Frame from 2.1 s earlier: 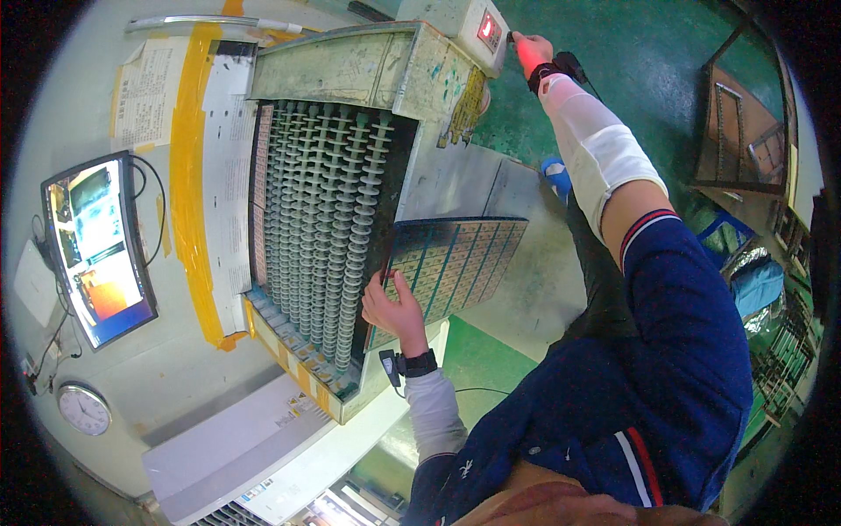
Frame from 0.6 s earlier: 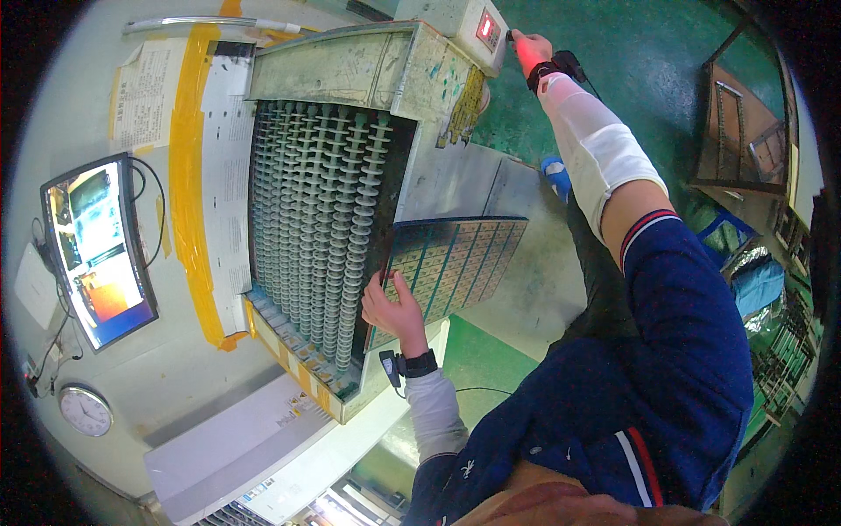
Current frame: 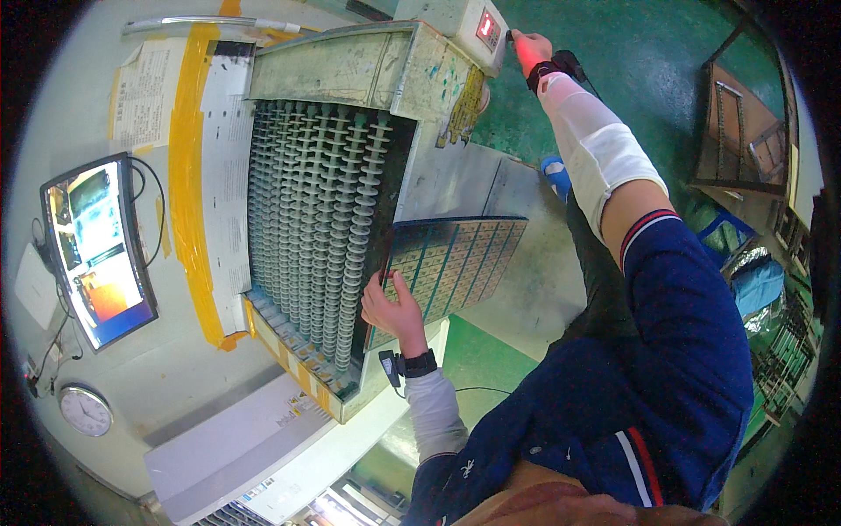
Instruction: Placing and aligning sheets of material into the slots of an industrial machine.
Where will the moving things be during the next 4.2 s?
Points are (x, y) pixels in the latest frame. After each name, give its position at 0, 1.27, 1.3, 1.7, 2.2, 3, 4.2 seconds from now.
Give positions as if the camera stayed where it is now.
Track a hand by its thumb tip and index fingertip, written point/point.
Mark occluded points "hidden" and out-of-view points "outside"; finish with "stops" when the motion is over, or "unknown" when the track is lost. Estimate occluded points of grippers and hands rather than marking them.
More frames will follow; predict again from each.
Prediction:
copper circuit board panel with teal stripes: (455, 266) (455, 266) (455, 266) (455, 266) (455, 266) (437, 278) (446, 278)
left hand: (397, 274)/(380, 274) (397, 273)/(380, 273) (396, 273)/(380, 273) (402, 267)/(383, 266) (398, 288)/(368, 284) (408, 330)/(378, 339) (398, 334)/(382, 335)
right hand: (511, 31)/(516, 39) (516, 29)/(519, 41) (517, 30)/(519, 43) (532, 102)/(534, 91) (470, 162)/(466, 150) (451, 234)/(430, 207) (454, 218)/(446, 207)

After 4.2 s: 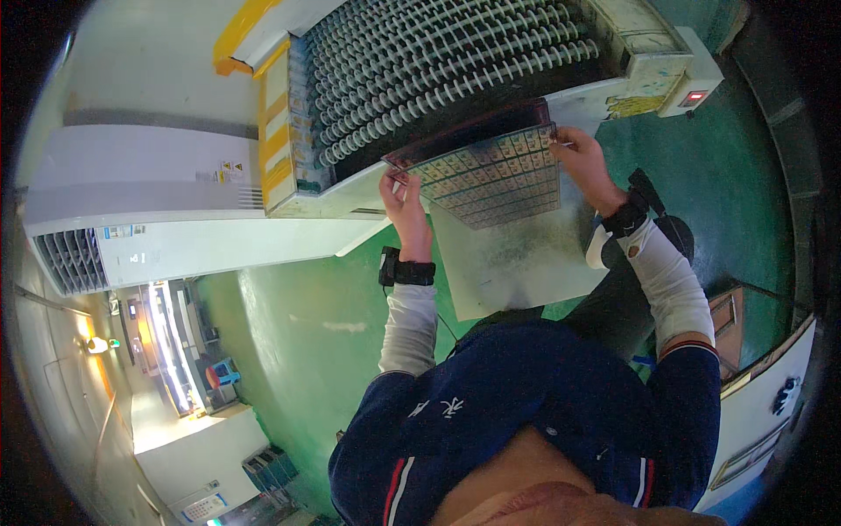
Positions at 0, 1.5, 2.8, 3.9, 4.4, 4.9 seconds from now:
copper circuit board panel with teal stripes: (489, 178) (489, 178) (482, 187) (498, 221) (508, 228) (506, 226)
left hand: (414, 178)/(394, 167) (411, 181)/(393, 171) (412, 181)/(411, 180) (447, 240)/(440, 234) (456, 246)/(446, 240) (456, 242)/(446, 236)
right hand: (552, 146)/(550, 135) (547, 137)/(554, 125) (515, 149)/(521, 133) (512, 132)/(498, 119) stops

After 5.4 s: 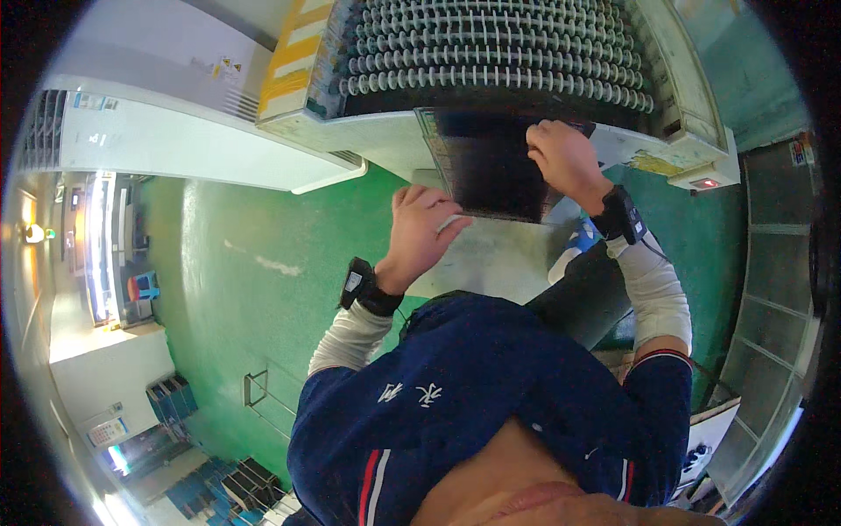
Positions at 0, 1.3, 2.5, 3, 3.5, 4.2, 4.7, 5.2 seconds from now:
copper circuit board panel with teal stripes: (502, 220) (376, 44) (426, 3) (438, 3) (438, 1) outside stops
copper circuit board panel with teal stripes: (497, 164) (653, 29) (586, 7) outside outside outside stops
left hand: (464, 222)/(457, 212) (284, 184)/(292, 175) (405, 59)/(408, 59) (412, 75)/(428, 76) (452, 86)/(437, 60) (413, 131)/(401, 112) (427, 135)/(412, 116) (428, 141)/(413, 119)
right hand: (534, 152)/(535, 144) (670, 126)/(666, 123) (594, 77)/(590, 71) (582, 81)/(575, 86) (560, 84)/(567, 60) (604, 136)/(604, 129) (584, 149)/(587, 138) (578, 159)/(584, 139)

